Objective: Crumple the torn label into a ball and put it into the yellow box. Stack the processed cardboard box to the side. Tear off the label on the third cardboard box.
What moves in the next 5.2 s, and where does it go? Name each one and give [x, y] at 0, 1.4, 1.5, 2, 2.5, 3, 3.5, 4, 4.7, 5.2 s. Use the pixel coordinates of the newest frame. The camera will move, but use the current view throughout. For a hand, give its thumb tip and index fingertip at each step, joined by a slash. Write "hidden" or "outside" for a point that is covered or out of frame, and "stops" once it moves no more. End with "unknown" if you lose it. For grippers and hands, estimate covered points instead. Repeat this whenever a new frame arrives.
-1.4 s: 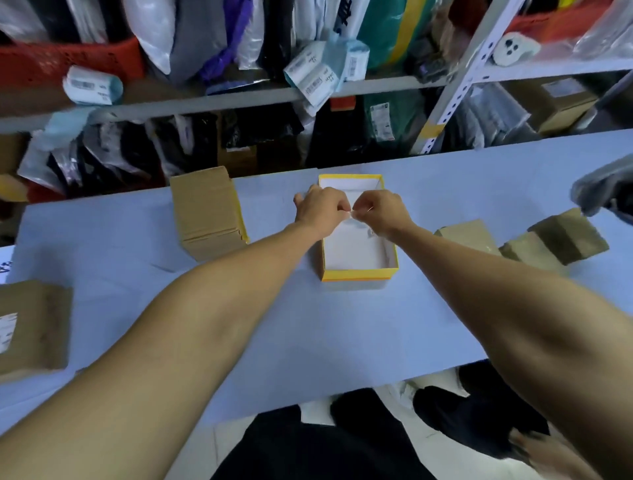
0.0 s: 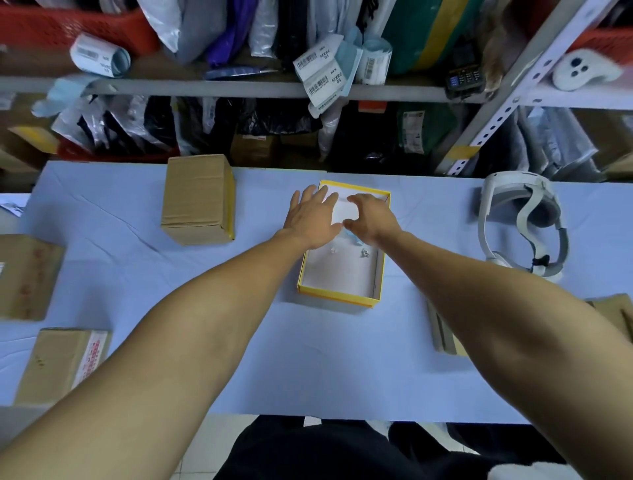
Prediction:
small cardboard box with red-printed tape: [63, 366] [63, 366] [63, 366] [55, 355] [69, 236] [121, 199] stops
medium brown cardboard box: [24, 277] [24, 277] [24, 277] [24, 277] [24, 277] [24, 277] [24, 277] [28, 272] [123, 281] [177, 298]
white barcode label: outside outside outside outside outside outside outside outside [80, 292] [146, 311]
left hand: [342, 220]/[334, 191] outside outside outside/[8, 368] [3, 265]/[21, 238] [79, 229]/[92, 199] outside outside [41, 337]/[51, 292] [122, 357]/[124, 312]
right hand: [345, 219]/[351, 196] [34, 418]/[51, 367] [30, 423]/[48, 373] [21, 412]/[23, 389] [44, 270]/[42, 251] [96, 230]/[98, 210] [12, 272]/[26, 251] outside [56, 343]/[73, 302] [142, 359]/[150, 320]

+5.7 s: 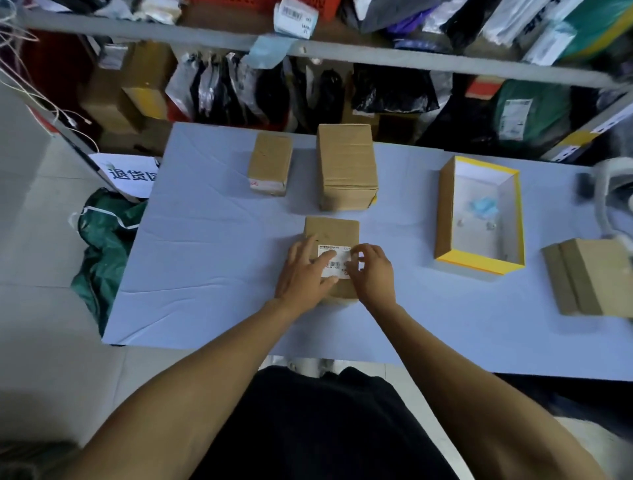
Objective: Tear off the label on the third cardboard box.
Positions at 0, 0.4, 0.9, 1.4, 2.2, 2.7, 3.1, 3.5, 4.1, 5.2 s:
left hand: [333, 276]/[329, 251] [333, 277]/[334, 250] [335, 277]/[333, 251] [335, 277]/[334, 251] [335, 277]/[337, 250] [335, 277]/[335, 250] [336, 277]/[336, 247] [335, 277]/[336, 248] [335, 281]/[320, 241] [332, 290]/[320, 236]
right hand: [350, 262]/[351, 257] [348, 260]/[349, 248] [351, 257]/[349, 248] [349, 258]/[346, 248] [346, 254]/[342, 247] [345, 254]/[347, 251] [344, 253]/[344, 254] [343, 253]/[343, 257] [347, 253]/[346, 254] [349, 253]/[353, 258]

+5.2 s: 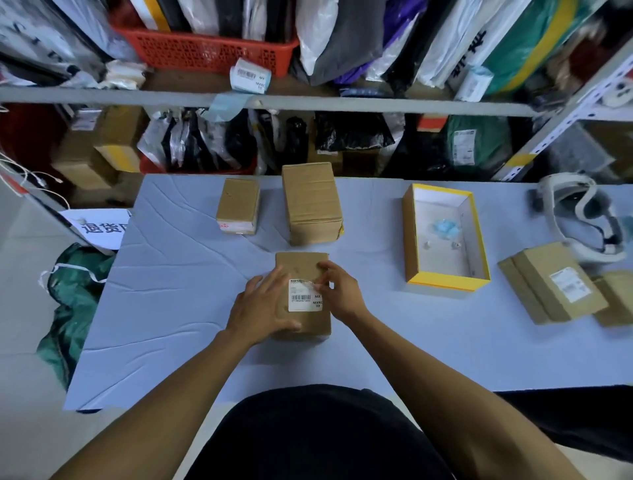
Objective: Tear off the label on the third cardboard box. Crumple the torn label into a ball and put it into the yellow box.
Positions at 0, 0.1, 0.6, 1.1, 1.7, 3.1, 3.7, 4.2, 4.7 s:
white barcode label: [305, 295] [305, 295] [304, 297] [304, 296] [303, 296] [309, 292] [310, 216] [307, 219] [322, 221]
left hand: [302, 323]/[287, 270] [301, 325]/[287, 271] [301, 325]/[286, 271] [301, 324]/[285, 271] [300, 325]/[285, 273] [300, 325]/[287, 273] [294, 307]/[275, 245] [293, 262]/[279, 255] [312, 283]/[294, 255]
right hand: [317, 285]/[320, 289] [317, 285]/[321, 289] [317, 285]/[319, 289] [316, 285]/[320, 287] [315, 284]/[320, 288] [318, 278]/[319, 284] [290, 290]/[314, 232] [309, 260]/[314, 227] [311, 273]/[330, 232]

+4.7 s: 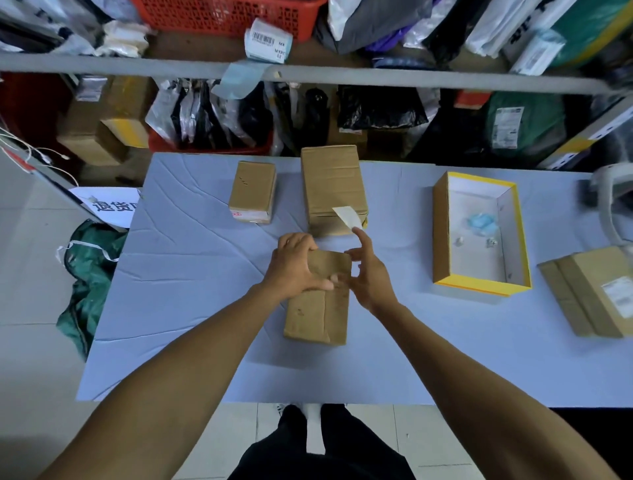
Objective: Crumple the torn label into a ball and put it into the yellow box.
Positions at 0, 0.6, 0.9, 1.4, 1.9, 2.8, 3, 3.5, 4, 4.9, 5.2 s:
medium brown cardboard box: [319, 297] [316, 296] [319, 296] [319, 297] [319, 311] stops
white barcode label: [347, 217] [336, 236] [337, 227] [340, 218] [328, 246] [322, 329] [324, 350] [306, 364] [299, 369] [314, 369] [302, 365]
left hand: [332, 286]/[314, 252] [317, 331]/[299, 245] [319, 292]/[303, 249] [315, 254]/[301, 252] [307, 239]/[301, 238] [333, 296]/[319, 295] [331, 330]/[326, 315] [318, 341]/[315, 333] [311, 346]/[303, 342] [310, 368]/[316, 342] [301, 343]/[297, 334]
right hand: [332, 274]/[355, 229] [309, 331]/[342, 252] [316, 294]/[345, 241] [329, 258]/[345, 230] [345, 228]/[341, 230] [337, 310]/[336, 304] [339, 316]/[339, 333] [324, 345]/[319, 341] [322, 355]/[309, 334] [336, 353]/[326, 343] [303, 367]/[304, 360]

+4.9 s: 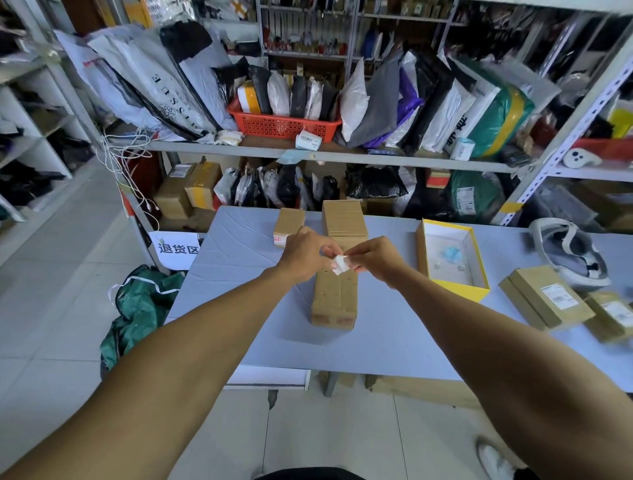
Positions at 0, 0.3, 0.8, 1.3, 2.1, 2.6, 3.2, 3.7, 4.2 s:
white barcode label: [340, 264] [334, 262] [337, 258] [339, 259] [363, 247] [422, 236] [455, 244] [450, 247] [443, 260]
left hand: [338, 265]/[341, 253] [333, 257]/[330, 253] [337, 256]/[335, 250] [344, 262]/[338, 255] [365, 238]/[368, 238] [424, 226]/[424, 224] [463, 226]/[466, 227] [455, 219]/[456, 227] [454, 229]/[447, 218]
right hand: [351, 263]/[346, 259] [334, 264]/[334, 264] [342, 255]/[340, 256] [343, 255]/[343, 256] [378, 243]/[378, 243] [428, 225]/[434, 226] [473, 228]/[475, 227] [470, 226]/[465, 229] [465, 229]/[468, 219]

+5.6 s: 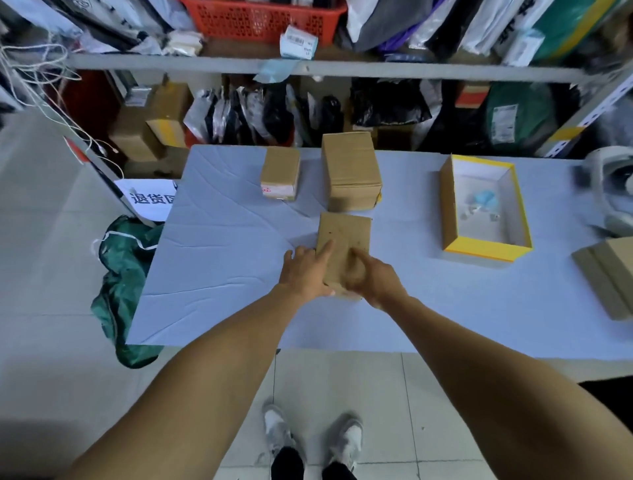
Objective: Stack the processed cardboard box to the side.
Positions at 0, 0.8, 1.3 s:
medium brown cardboard box: [342, 251] [187, 182] [203, 144]
left hand: [333, 292]/[330, 241] [201, 228]/[180, 170] [208, 185]/[198, 142]
right hand: [346, 282]/[355, 247] [202, 223]/[212, 169] [210, 173]/[220, 140]

